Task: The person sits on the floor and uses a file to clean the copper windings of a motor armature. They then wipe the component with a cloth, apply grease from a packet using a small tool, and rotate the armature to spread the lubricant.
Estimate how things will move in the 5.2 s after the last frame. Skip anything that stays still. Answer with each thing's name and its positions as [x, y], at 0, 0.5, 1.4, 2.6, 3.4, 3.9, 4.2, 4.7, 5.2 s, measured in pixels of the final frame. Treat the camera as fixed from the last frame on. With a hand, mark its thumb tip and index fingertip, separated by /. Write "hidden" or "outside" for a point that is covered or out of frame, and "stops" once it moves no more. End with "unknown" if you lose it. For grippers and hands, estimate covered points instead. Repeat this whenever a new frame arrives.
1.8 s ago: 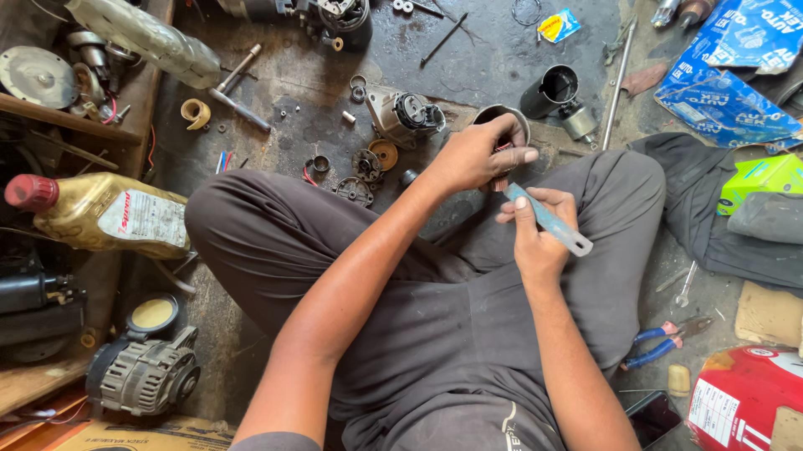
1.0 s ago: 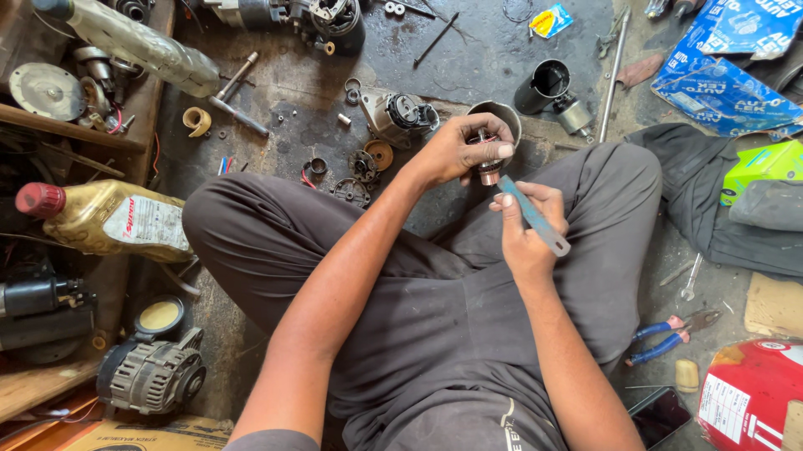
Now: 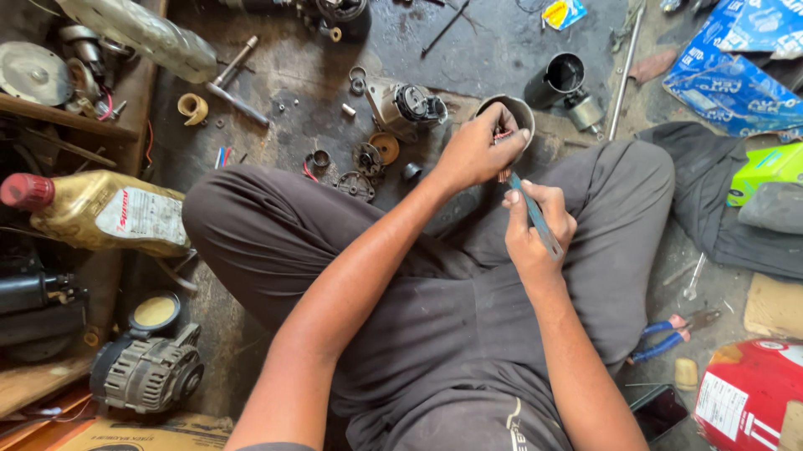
flat blue-grey file blade: [534, 215] [532, 212] [542, 211] [536, 209] [552, 210] [541, 212] [534, 209] [552, 214] [547, 213]
right hand: [516, 184]/[526, 181] [514, 186]/[523, 180] [517, 187]/[528, 183] [516, 187]/[526, 183] [528, 189]/[539, 182] [518, 190]/[528, 184] [513, 186]/[523, 182] [533, 189]/[541, 186] [522, 190]/[530, 186]

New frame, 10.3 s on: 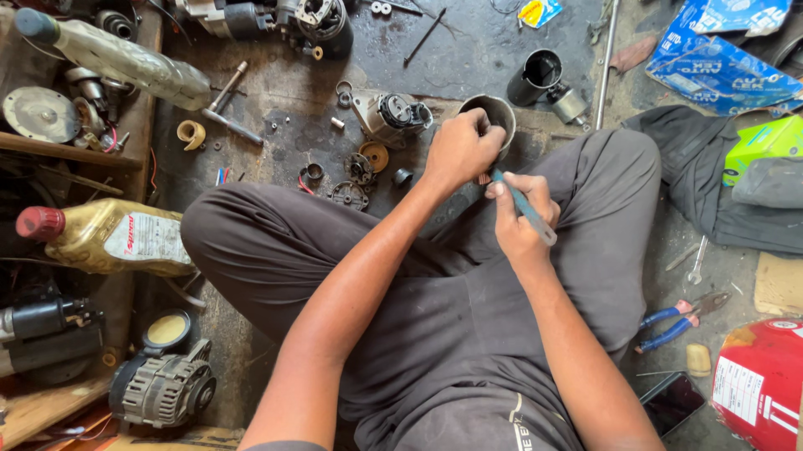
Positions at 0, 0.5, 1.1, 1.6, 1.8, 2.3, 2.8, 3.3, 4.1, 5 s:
flat blue-grey file blade: [523, 207] [521, 215] [523, 212] [543, 210] [533, 207] [527, 210] [527, 204] [538, 204] [530, 198] [554, 203]
left hand: [494, 131]/[484, 143] [497, 127]/[485, 135] [495, 127]/[484, 135] [507, 122]/[487, 134] [506, 120]/[490, 132] [499, 117]/[491, 139] [494, 118]/[489, 144] [498, 117]/[491, 139] [495, 115]/[491, 133] [504, 117]/[496, 137]
right hand: [500, 185]/[510, 182] [498, 188]/[509, 186] [498, 186]/[510, 183] [518, 186]/[528, 180] [506, 187]/[517, 182] [502, 187]/[513, 183] [504, 184]/[514, 178] [512, 183]/[522, 179] [506, 181]/[516, 176] [527, 186]/[536, 182]

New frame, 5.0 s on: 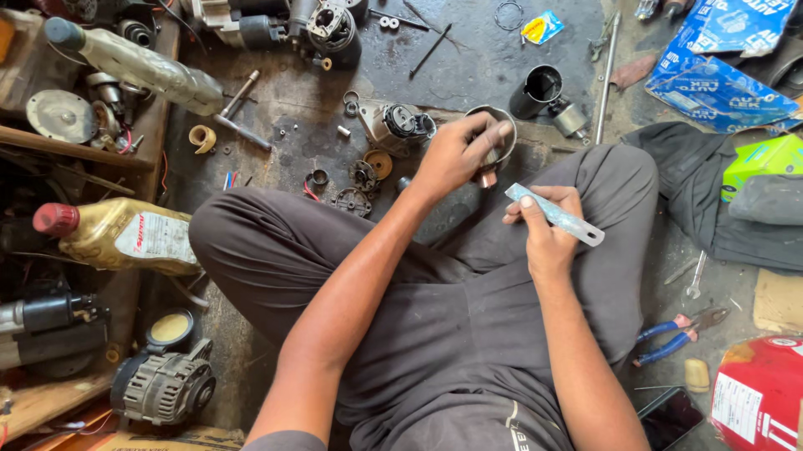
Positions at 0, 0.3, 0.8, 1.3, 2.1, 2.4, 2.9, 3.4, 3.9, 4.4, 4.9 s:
flat blue-grey file blade: [553, 214] [539, 212] [525, 213] [515, 216] [516, 216] [513, 214] [509, 208] [513, 216] [507, 227] [521, 217] [524, 218]
left hand: [504, 130]/[497, 149] [511, 143]/[501, 150] [514, 137]/[485, 133] [509, 130]/[495, 134] [509, 136]/[499, 152] [505, 132]/[503, 151] [505, 130]/[506, 140] [506, 130]/[505, 142] [503, 126]/[503, 124] [503, 140]/[504, 154] [501, 142]/[502, 143]
right hand: [527, 197]/[537, 193] [511, 196]/[521, 187] [497, 194]/[510, 186] [491, 195]/[504, 189] [496, 195]/[506, 189] [496, 194]/[503, 188] [496, 193]/[504, 188] [496, 192]/[506, 185] [491, 204]/[494, 201] [499, 200]/[509, 194] [501, 197]/[511, 192]

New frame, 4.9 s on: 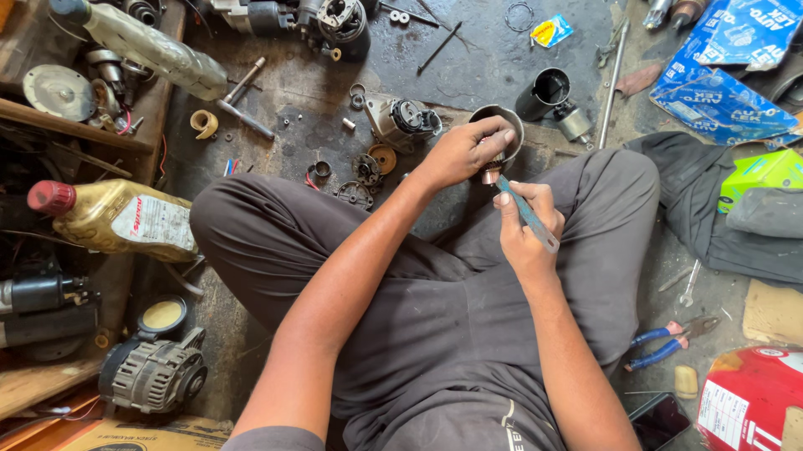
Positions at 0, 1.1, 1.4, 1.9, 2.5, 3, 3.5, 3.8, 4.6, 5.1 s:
flat blue-grey file blade: [526, 214] [516, 200] [517, 199] [523, 223] [531, 211] [525, 210] [518, 206] [528, 215] [533, 214] [529, 205]

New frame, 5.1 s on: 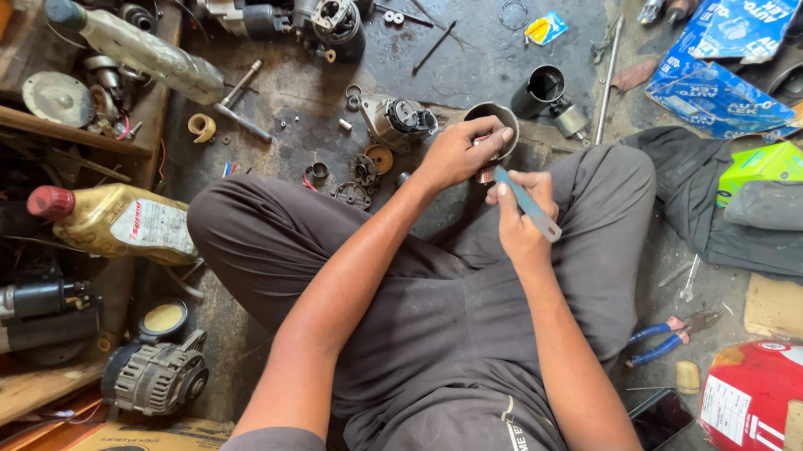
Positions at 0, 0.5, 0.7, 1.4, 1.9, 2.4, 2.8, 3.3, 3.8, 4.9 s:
flat blue-grey file blade: [527, 204] [527, 209] [525, 213] [531, 206] [527, 206] [529, 205] [527, 213] [545, 214] [528, 213] [535, 204]
left hand: [511, 133]/[507, 145] [514, 136]/[508, 140] [509, 133]/[506, 143] [513, 145]/[497, 129] [506, 140]/[495, 137] stops

